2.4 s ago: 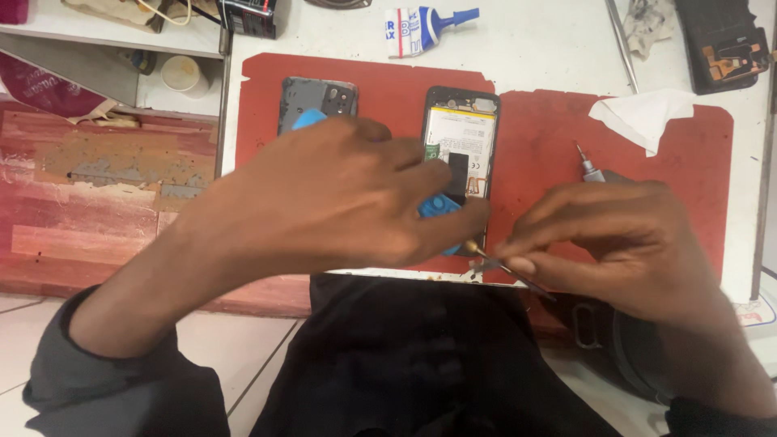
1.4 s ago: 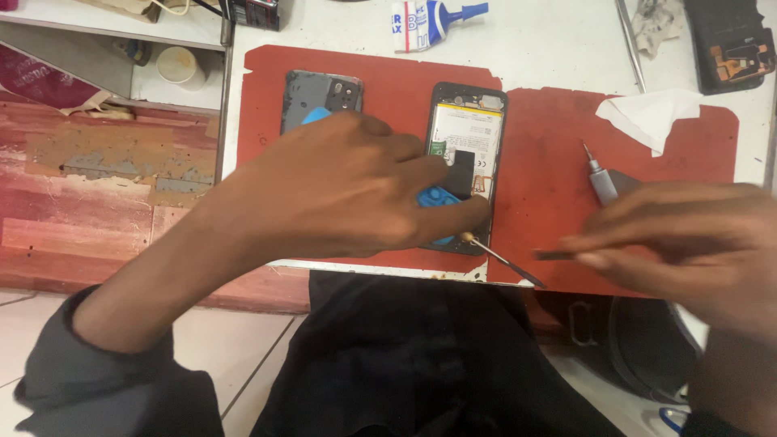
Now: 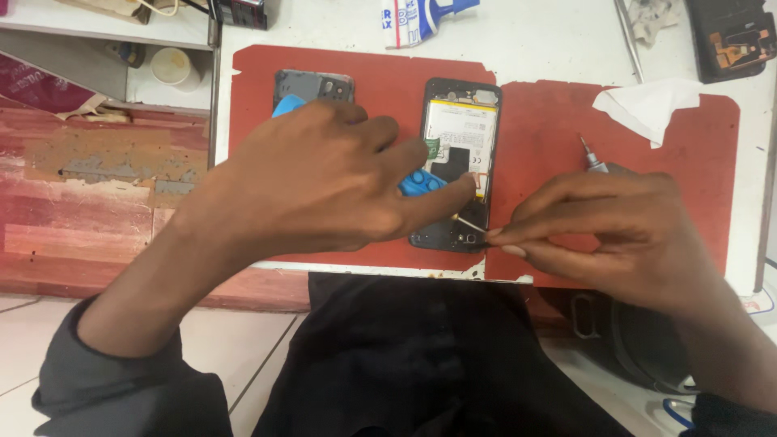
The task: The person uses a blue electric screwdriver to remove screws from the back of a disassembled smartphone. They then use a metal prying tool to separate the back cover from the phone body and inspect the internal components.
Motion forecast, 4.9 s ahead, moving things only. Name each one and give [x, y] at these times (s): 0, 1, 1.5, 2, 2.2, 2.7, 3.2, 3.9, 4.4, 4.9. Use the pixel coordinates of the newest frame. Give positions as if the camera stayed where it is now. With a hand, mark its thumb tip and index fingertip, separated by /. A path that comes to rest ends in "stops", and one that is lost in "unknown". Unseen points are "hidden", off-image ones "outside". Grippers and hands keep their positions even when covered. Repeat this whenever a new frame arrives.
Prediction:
blue electric screwdriver: [410, 182] [404, 177] [401, 175] [400, 176] [397, 176] [399, 168] [392, 180] [405, 191] [409, 193] [392, 187]
small thin metal blade: [486, 244] [491, 240] [500, 224] [483, 234] [522, 247] [497, 234] [538, 269] [504, 252] [535, 244] [550, 256]
left hand: [395, 175]/[463, 173] [390, 170]/[460, 166] [389, 166]/[459, 164] [402, 176]/[460, 167] [401, 184]/[451, 173] [406, 176]/[457, 164] [403, 194]/[449, 176] [422, 205]/[469, 181] [428, 213]/[472, 186] [405, 202]/[444, 179]
right hand: [522, 248]/[512, 234] [537, 249]/[520, 233] [537, 228]/[529, 213] [518, 239]/[505, 226] [566, 258]/[547, 245] [532, 235]/[523, 220] [582, 264]/[567, 255] [548, 257]/[529, 240] [580, 250]/[565, 239] [584, 265]/[564, 256]

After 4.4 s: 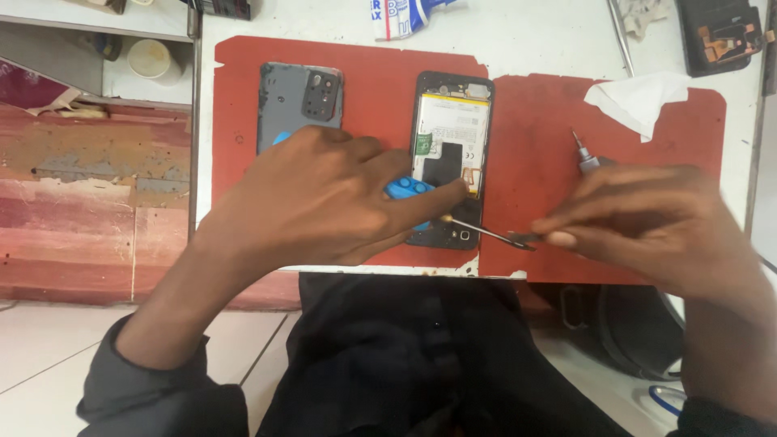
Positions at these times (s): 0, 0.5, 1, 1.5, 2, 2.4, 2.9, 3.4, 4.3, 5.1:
blue electric screwdriver: [397, 188] [377, 182] [387, 177] [381, 181] [371, 236] [396, 301] [407, 336] [385, 321] [427, 227] [584, 186]
small thin metal blade: [524, 238] [539, 249] [502, 227] [548, 254] [661, 176] [665, 171] stops
left hand: [417, 209]/[461, 181] [393, 197]/[432, 174] [414, 208]/[454, 164] [418, 218]/[448, 170] [426, 224]/[444, 211] [463, 275]/[479, 260] [464, 330]/[467, 320] [441, 294]/[451, 303] [458, 252]/[451, 132] [596, 230]/[540, 116]
right hand: [569, 243]/[554, 232] [572, 258]/[553, 249] [545, 225]/[528, 213] [586, 242]/[567, 231] [686, 184]/[685, 180] [484, 267]/[473, 232] [529, 281]/[541, 256] [674, 205]/[666, 196] [674, 228]/[679, 227] [578, 228]/[602, 152]

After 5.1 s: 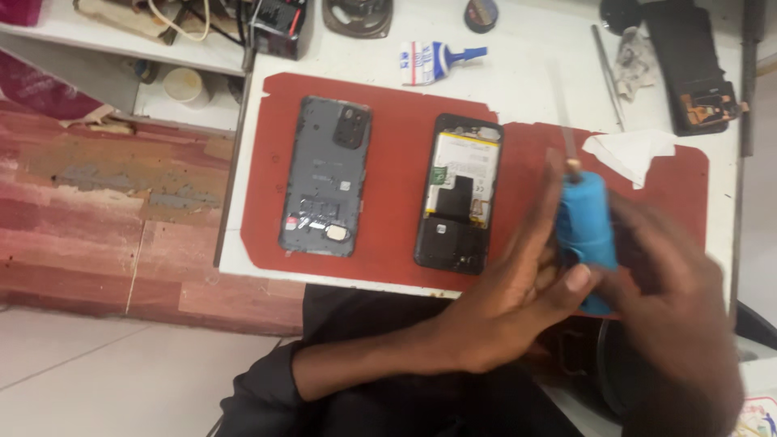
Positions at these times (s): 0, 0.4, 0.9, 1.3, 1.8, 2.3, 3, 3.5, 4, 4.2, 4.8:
blue electric screwdriver: [586, 228] [774, 174] [745, 187] [750, 187] [774, 181] [776, 192] stops
black smartphone with exposed battery: [459, 193] [459, 193] [459, 193] [477, 187] [485, 186] [479, 170] [544, 181] [473, 177] [476, 172] [472, 172] [488, 178]
left hand: [596, 266]/[548, 166] [473, 260]/[477, 223] [479, 260]/[482, 180] [503, 269]/[498, 247] [499, 249]/[504, 185] [478, 224]/[487, 172] [441, 212]/[452, 161] [487, 185]/[463, 133] [503, 175]/[466, 134] [505, 177]/[456, 134] [517, 197]/[471, 144]
right hand: [580, 267]/[602, 200] [739, 205]/[745, 203] [722, 195]/[762, 172] [721, 198]/[771, 168] [749, 200]/outside [749, 218]/outside [582, 261]/[582, 215] [495, 268]/[497, 200] [496, 233]/[491, 219] [493, 234]/[490, 220] [501, 229]/[503, 203]

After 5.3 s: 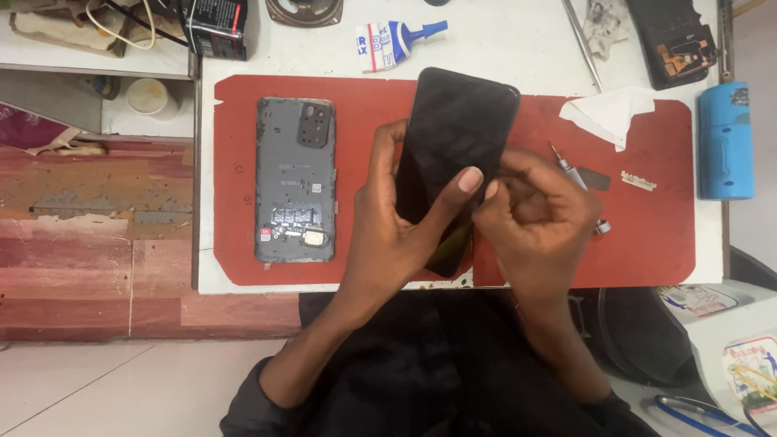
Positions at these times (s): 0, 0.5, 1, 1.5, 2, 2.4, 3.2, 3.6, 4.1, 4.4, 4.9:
black smartphone with exposed battery: [452, 164] [473, 175] [494, 177] [496, 196] [495, 225] [541, 166] [429, 172] [416, 163] [416, 163] [416, 157] [417, 150]
left hand: [479, 174]/[439, 122] [499, 208]/[465, 140] [519, 236]/[473, 142] [518, 252]/[472, 148] [507, 273]/[470, 182] [506, 229]/[435, 72] [460, 169]/[368, 58] [449, 163]/[346, 59] [450, 160]/[358, 68] [444, 159]/[352, 71] [442, 146]/[349, 67]
right hand: [486, 185]/[489, 151] [547, 139]/[532, 127] [597, 168]/[556, 146] [598, 195]/[570, 174] [571, 221]/[548, 189] [651, 195]/[615, 163] [507, 260]/[499, 225] [484, 259]/[491, 220] [494, 250]/[488, 208] [492, 243]/[485, 203] [492, 231]/[477, 191]

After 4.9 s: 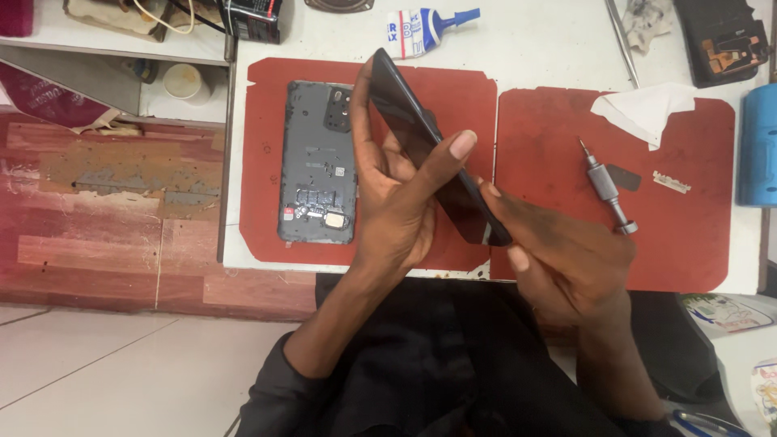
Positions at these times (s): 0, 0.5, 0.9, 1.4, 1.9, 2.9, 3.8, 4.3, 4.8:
black smartphone with exposed battery: [437, 148] [427, 146] [421, 169] [395, 194] [317, 214] [180, 209] [319, 189] [323, 191] [179, 234]
small black phone speaker module: hidden hidden hidden [447, 258] [374, 292] [306, 235] [499, 232] [488, 249] [376, 208]
left hand: [463, 146]/[374, 65] [456, 150]/[356, 68] [484, 212]/[341, 87] [417, 245]/[347, 91] [347, 320]/[351, 122] [210, 264]/[187, 153] [377, 248]/[277, 88] [415, 255]/[210, 130] [280, 261]/[238, 206]
right hand: [508, 233]/[496, 192] [500, 225]/[491, 187] [493, 226]/[502, 200] [483, 229]/[481, 200] [433, 223]/[402, 195] [314, 242]/[313, 215] [496, 256]/[531, 204] [465, 299]/[496, 251] [377, 232]/[377, 215]

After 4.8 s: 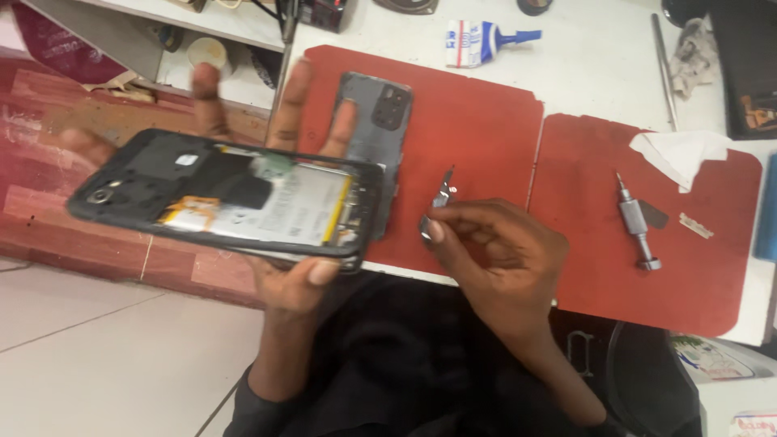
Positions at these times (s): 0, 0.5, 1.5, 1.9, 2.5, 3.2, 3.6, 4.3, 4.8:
black smartphone with exposed battery: [225, 200] [182, 212] [370, 193] [417, 182] [423, 206] [405, 242] [405, 242] [414, 244] [420, 207]
small black phone speaker module: [438, 206] [390, 192] [563, 203] [559, 230] [524, 276] [516, 285] [517, 286] [522, 287] [518, 264]
left hand: [320, 244]/[284, 181] [295, 253]/[179, 153] [430, 257]/[310, 90] [473, 230]/[336, 88] [492, 293]/[403, 97] [506, 342]/[397, 124] [508, 342]/[395, 132] [513, 348]/[407, 139] [496, 308]/[342, 105]
right hand: [435, 231]/[438, 214] [385, 219]/[390, 212] [581, 213]/[555, 206] [576, 227]/[562, 221] [539, 289]/[545, 294] [520, 306]/[541, 299] [522, 332]/[547, 297] [538, 332]/[571, 297] [505, 318]/[547, 262]

